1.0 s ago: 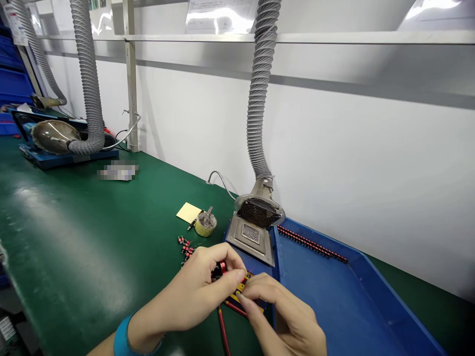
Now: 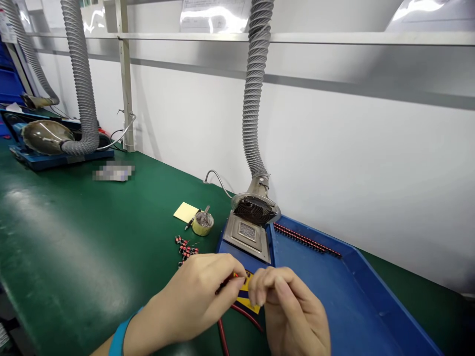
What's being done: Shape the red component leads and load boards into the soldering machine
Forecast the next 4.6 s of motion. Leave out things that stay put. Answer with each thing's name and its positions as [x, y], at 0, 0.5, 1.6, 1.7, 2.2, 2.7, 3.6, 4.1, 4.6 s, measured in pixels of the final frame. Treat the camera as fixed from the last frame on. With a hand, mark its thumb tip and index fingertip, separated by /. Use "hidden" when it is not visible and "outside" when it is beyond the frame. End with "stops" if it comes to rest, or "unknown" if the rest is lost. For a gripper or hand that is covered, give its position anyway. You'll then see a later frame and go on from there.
bunch of red and black inductors: [223, 284] hidden [223, 284] [223, 284] [222, 282] [225, 285] [224, 286] [224, 286] [236, 263]
left hand: [238, 274]/[243, 290] [242, 278]/[244, 295] [240, 278]/[244, 293] [242, 280]/[248, 297] [242, 278]/[243, 293] [243, 278]/[249, 295] [245, 283]/[252, 301] [244, 283]/[246, 300] [251, 276]/[251, 242]
right hand: [268, 274]/[256, 290] [258, 271]/[256, 309] [254, 284]/[249, 283] [255, 279]/[247, 292] [252, 283]/[250, 281] [260, 281]/[253, 293] [263, 275]/[255, 309] [287, 279]/[282, 290] [244, 265]/[238, 251]

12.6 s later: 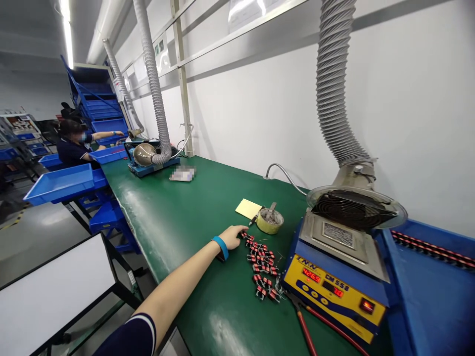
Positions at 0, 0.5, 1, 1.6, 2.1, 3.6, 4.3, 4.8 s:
bunch of red and black inductors: [244, 235] [258, 228] [370, 260] [359, 252] [380, 295] [335, 266] [330, 260] [337, 268]
left hand: [249, 240]/[249, 230] [271, 242]/[262, 236] [381, 277]/[388, 261] [358, 248]/[345, 218] [422, 352]/[412, 268] [381, 277]/[383, 295] [372, 268]/[372, 284] [381, 282]/[387, 301]

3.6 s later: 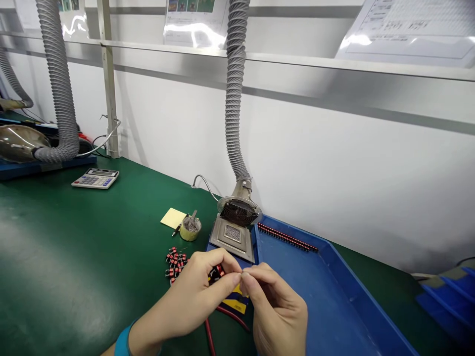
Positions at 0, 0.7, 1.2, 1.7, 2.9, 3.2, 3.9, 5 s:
bunch of red and black inductors: [217, 272] [214, 268] [217, 275] [218, 284] [215, 281] [219, 287] [214, 276] hidden
left hand: [242, 271]/[242, 286] [238, 265]/[238, 278] [242, 275]/[244, 289] [236, 275]/[241, 286] [234, 274]/[240, 284] [239, 276]/[243, 288] [235, 270]/[239, 282] [237, 280]/[243, 294]
right hand: [241, 272]/[238, 277] [243, 280]/[243, 287] [248, 282]/[236, 276] [254, 280]/[251, 274] [246, 283]/[244, 280] [250, 281]/[243, 284] [245, 278]/[244, 275] [254, 279]/[251, 305]

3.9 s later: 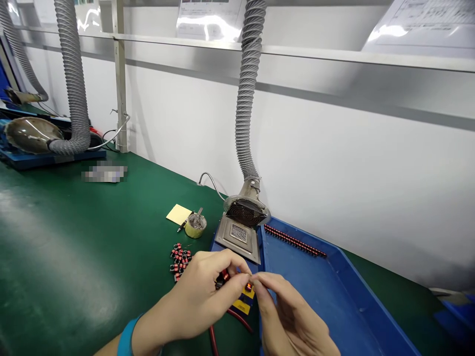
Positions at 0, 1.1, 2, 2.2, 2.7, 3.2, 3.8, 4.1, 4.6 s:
bunch of red and black inductors: [223, 277] hidden [230, 293] [226, 287] [227, 287] [228, 291] [228, 265] [242, 266] [217, 276]
left hand: [245, 272]/[249, 285] [248, 283]/[253, 297] [248, 281]/[256, 296] [250, 280]/[254, 293] [252, 285]/[255, 300] [252, 286]/[257, 298] [248, 272]/[251, 257] [256, 281]/[258, 247] [213, 223]/[212, 232]
right hand: [255, 281]/[256, 279] [266, 283]/[261, 310] [274, 287]/[265, 311] [259, 287]/[257, 285] [260, 291]/[261, 290] [275, 291]/[266, 303] [270, 275]/[266, 286] [249, 268]/[244, 253] [225, 274]/[224, 270]

